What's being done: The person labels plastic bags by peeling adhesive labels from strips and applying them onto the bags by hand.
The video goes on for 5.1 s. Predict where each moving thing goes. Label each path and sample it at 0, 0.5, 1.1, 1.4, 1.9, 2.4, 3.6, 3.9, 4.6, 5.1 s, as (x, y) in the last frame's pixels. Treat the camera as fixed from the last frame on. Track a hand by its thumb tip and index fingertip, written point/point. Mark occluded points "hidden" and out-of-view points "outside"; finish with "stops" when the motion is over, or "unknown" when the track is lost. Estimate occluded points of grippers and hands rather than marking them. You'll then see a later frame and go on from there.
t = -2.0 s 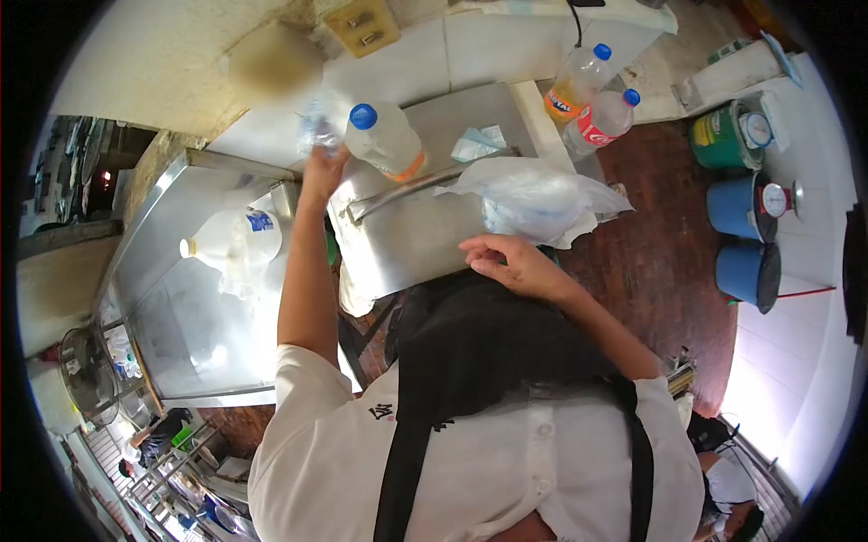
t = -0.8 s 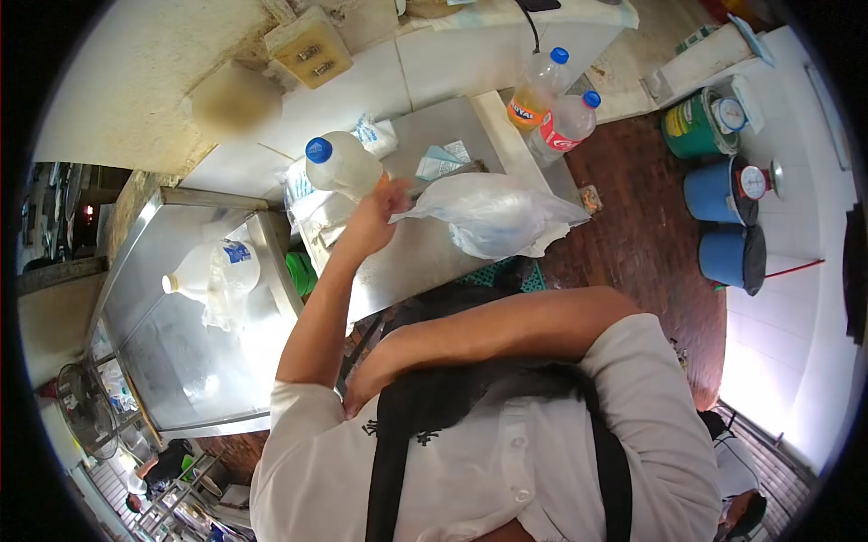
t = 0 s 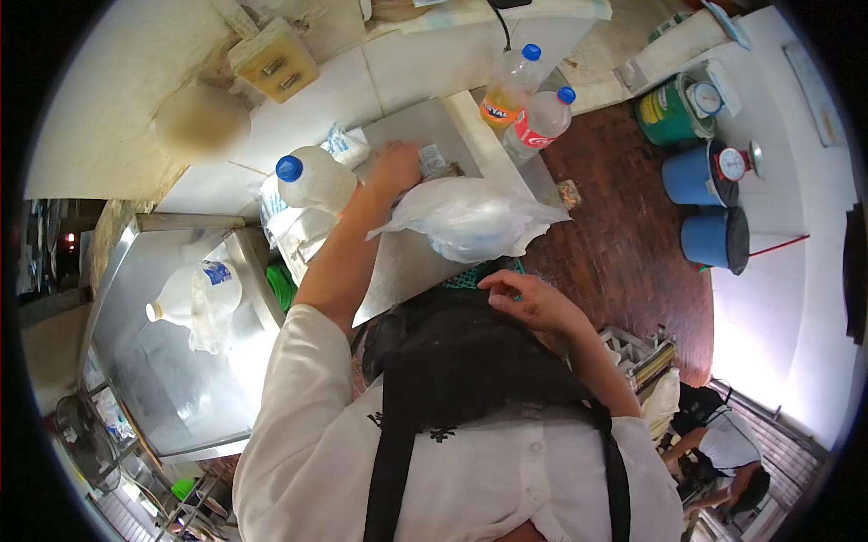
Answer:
bundle of translucent plastic bags: (472, 217) (476, 230) (469, 237) (467, 238) (459, 230) stops
small folded stack of labels: (431, 156) (431, 156) (435, 144) (437, 139) (431, 159) (422, 165) (431, 137) stops
long blue-backed label strip: (413, 172) (413, 172) (413, 172) hidden hidden hidden hidden hidden hidden (411, 141)
left hand: (417, 174)/(413, 148) (464, 260)/(451, 201) (428, 156)/(425, 140) (431, 126)/(424, 115) (400, 166)/(390, 164) (391, 178)/(381, 175) (412, 178)/(407, 161) (402, 181)/(400, 163) (409, 173)/(397, 165) (403, 151)/(394, 145)
right hand: (493, 305)/(486, 285) (479, 268)/(508, 206) (493, 286)/(526, 227) (488, 285)/(524, 226) (474, 263)/(514, 213) (480, 268)/(514, 221) (514, 263)/(532, 229) (509, 262)/(526, 228) (512, 273)/(528, 239) (521, 267)/(537, 234)

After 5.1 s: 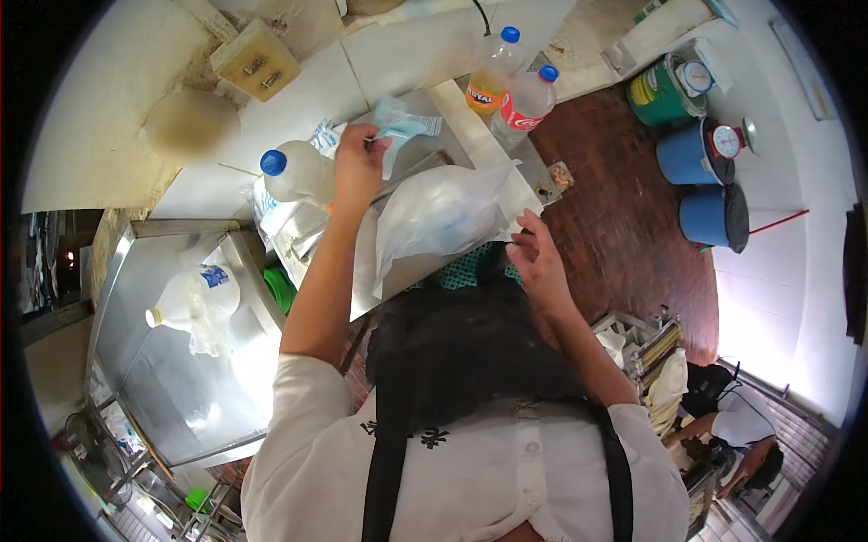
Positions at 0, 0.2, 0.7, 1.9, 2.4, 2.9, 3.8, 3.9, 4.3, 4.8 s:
long blue-backed label strip: (395, 130) (369, 147) (485, 271) (441, 311) (499, 321) (433, 320) (374, 287) (391, 294) (452, 259) (427, 314)
blue-backed label strip: (387, 133) (360, 153) (496, 273) (430, 375) (485, 329) (253, 285) (354, 277) (370, 292) (394, 303) (427, 304)
left hand: (387, 140)/(378, 134) (358, 146)/(349, 150) (486, 277)/(478, 295) (384, 393)/(400, 354) (465, 354)/(469, 324) (259, 336)/(249, 298) (355, 311)/(351, 284) (382, 326)/(374, 301) (407, 334)/(380, 308) (394, 323)/(410, 328)
right hand: (513, 247)/(527, 214) (538, 229)/(548, 190) (514, 306)/(501, 233) (490, 305)/(479, 286) (530, 342)/(526, 354) (594, 378)/(583, 374) (492, 336)/(477, 274) (486, 375)/(470, 278) (477, 318)/(462, 276) (460, 389)/(406, 316)

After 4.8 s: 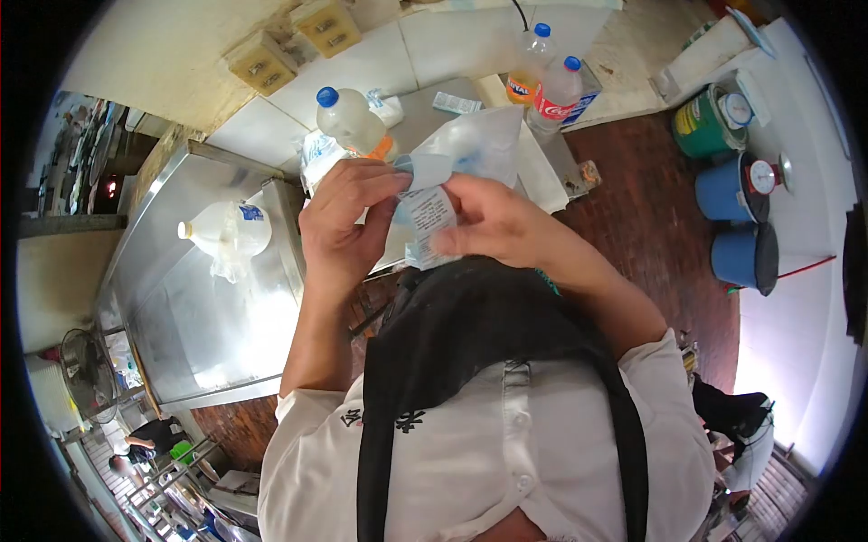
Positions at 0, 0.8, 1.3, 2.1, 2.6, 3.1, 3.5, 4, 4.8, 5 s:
long blue-backed label strip: (430, 224) (413, 229) stops
blue-backed label strip: (422, 171) (390, 173) (342, 157) (272, 138) (442, 142) (456, 136) (451, 141) (437, 194) (424, 243) (378, 213)
left hand: (393, 191)/(402, 178) (370, 146)/(375, 118) (263, 99)/(270, 79) (185, 100)/(190, 64) (435, 169)/(448, 140) (455, 137)/(454, 118) (460, 170)/(454, 147) (449, 189)/(449, 169) (437, 200)/(437, 185) (384, 163)/(399, 144)
right hand: (436, 246)/(405, 190) (440, 244)/(416, 201) (438, 246)/(418, 215) (452, 250)/(429, 219) (448, 134)/(454, 101) (476, 121)/(498, 81) (466, 151)/(477, 131) (466, 176)/(476, 161) (499, 174)/(498, 170) (545, 146)/(539, 150)

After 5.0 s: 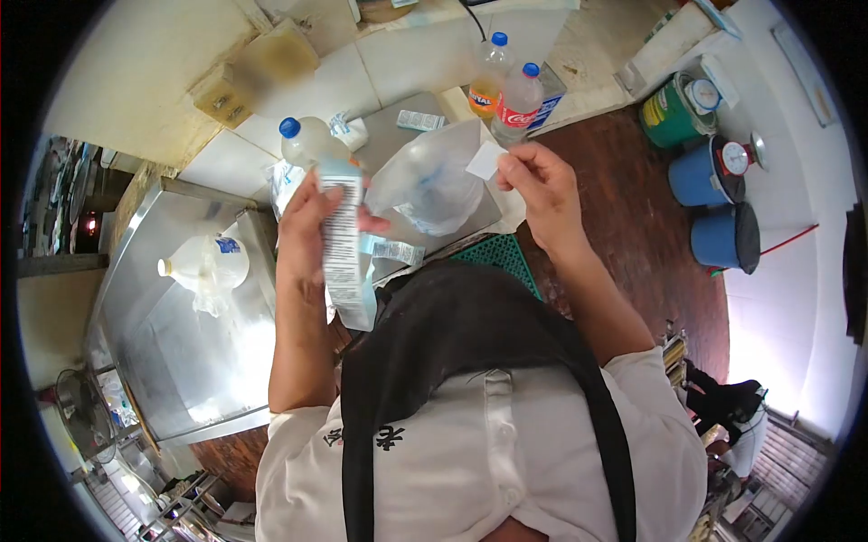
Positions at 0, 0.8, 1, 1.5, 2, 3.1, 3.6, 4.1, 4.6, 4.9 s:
blue-backed label strip: (343, 244) (398, 143) (405, 144) (400, 141) (330, 179) hidden (316, 208) (311, 214) (302, 226) (367, 211)
translucent plastic bag: hidden (442, 159) (443, 162) (444, 161) (427, 148) (313, 300) (311, 144) (329, 159) (315, 141) (315, 141)
left hand: (344, 194)/(359, 173) (427, 152)/(414, 138) (432, 153)/(417, 139) (434, 150)/(417, 135) (348, 129)/(337, 128) (246, 186)/(270, 172) (290, 155)/(298, 147) (324, 190)/(319, 162) (293, 218)/(329, 204) (366, 215)/(379, 192)
right hand: (503, 160)/(498, 164) (446, 224)/(455, 200) (464, 166)/(481, 161) (440, 205)/(484, 144) (489, 181)/(492, 155) (269, 143)/(262, 118) (350, 157)/(358, 135) (330, 185)/(339, 137) (317, 230)/(306, 195) (389, 192)/(400, 179)

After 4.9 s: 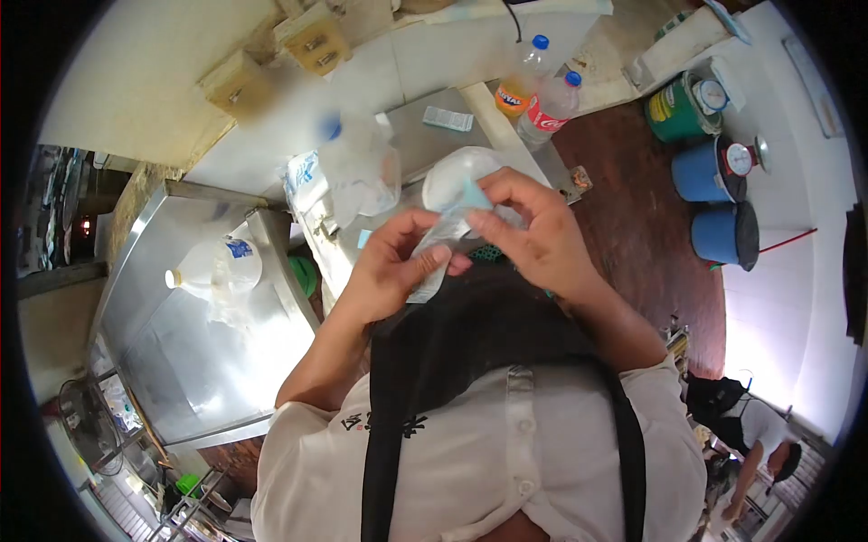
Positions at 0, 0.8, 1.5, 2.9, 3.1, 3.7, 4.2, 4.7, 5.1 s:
blue-backed label strip: (445, 240) (546, 263) (420, 205) (483, 150) (487, 151) (483, 164) (363, 536) (146, 500) (107, 478)
translucent plastic bag: hidden hidden hidden (516, 180) (497, 178) (513, 176) (541, 172) (379, 359) (272, 396)
left hand: (445, 244)/(451, 215) (545, 257)/(544, 233) (445, 212)/(430, 171) (502, 165)/(469, 169) (503, 167)/(472, 170) (493, 167)/(486, 156) (373, 267)/(332, 278) outside (161, 509)/(163, 505)
right hand: (475, 223)/(484, 209) (567, 235)/(566, 223) (560, 189)/(554, 188) (528, 211)/(534, 187) (495, 170)/(502, 155) (515, 190)/(529, 143) (548, 174)/(526, 151) (460, 189)/(465, 137) (382, 306)/(356, 267)

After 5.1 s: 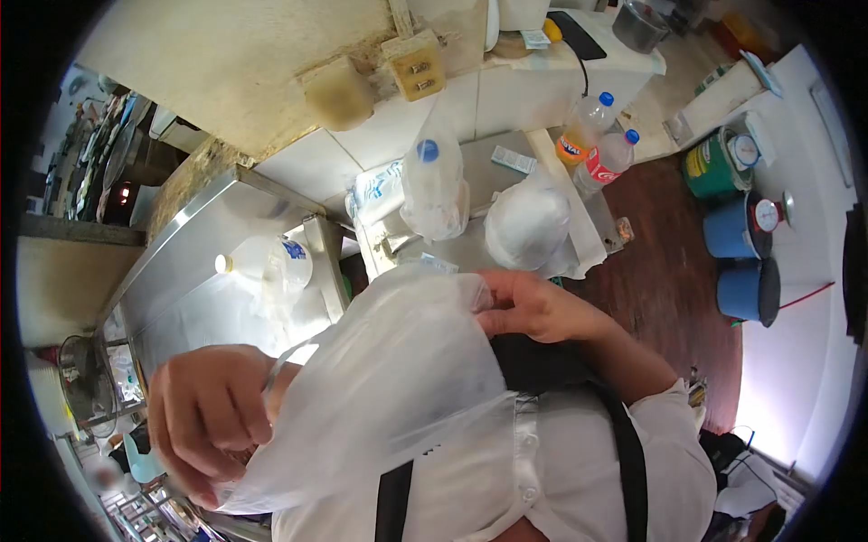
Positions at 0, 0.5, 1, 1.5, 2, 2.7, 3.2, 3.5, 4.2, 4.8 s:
clear bottle with blue cap and orange label: (435, 186) (435, 186) (435, 186) (435, 186) (435, 186) (571, 153) (640, 225) (624, 228) (620, 269) hidden
blue-backed label strip: (142, 454) (272, 155) (338, 197) (388, 229) (362, 175) (370, 195) (387, 257) (425, 302) (429, 282) (398, 338)
translucent plastic bag: (380, 386) (374, 252) (415, 178) (434, 166) (420, 187) (561, 148) (629, 227) (612, 237) (605, 272) hidden
left hand: (210, 498)/(218, 495) (311, 171)/(338, 160) (370, 161)/(391, 151) (387, 156)/(401, 152) (384, 191)/(381, 175) (386, 198)/(392, 205) (430, 245)/(433, 253) (464, 289)/(466, 294) (457, 300)/(448, 290) (429, 356)/(425, 342)
right hand: (479, 318)/(453, 281) (458, 130)/(459, 109) (463, 176)/(471, 167) (468, 184)/(473, 174) (443, 185)/(464, 143) (639, 99)/(659, 91) (653, 202)/(663, 191) (636, 210)/(637, 192) (628, 207)/(609, 179) (482, 361)/(427, 306)

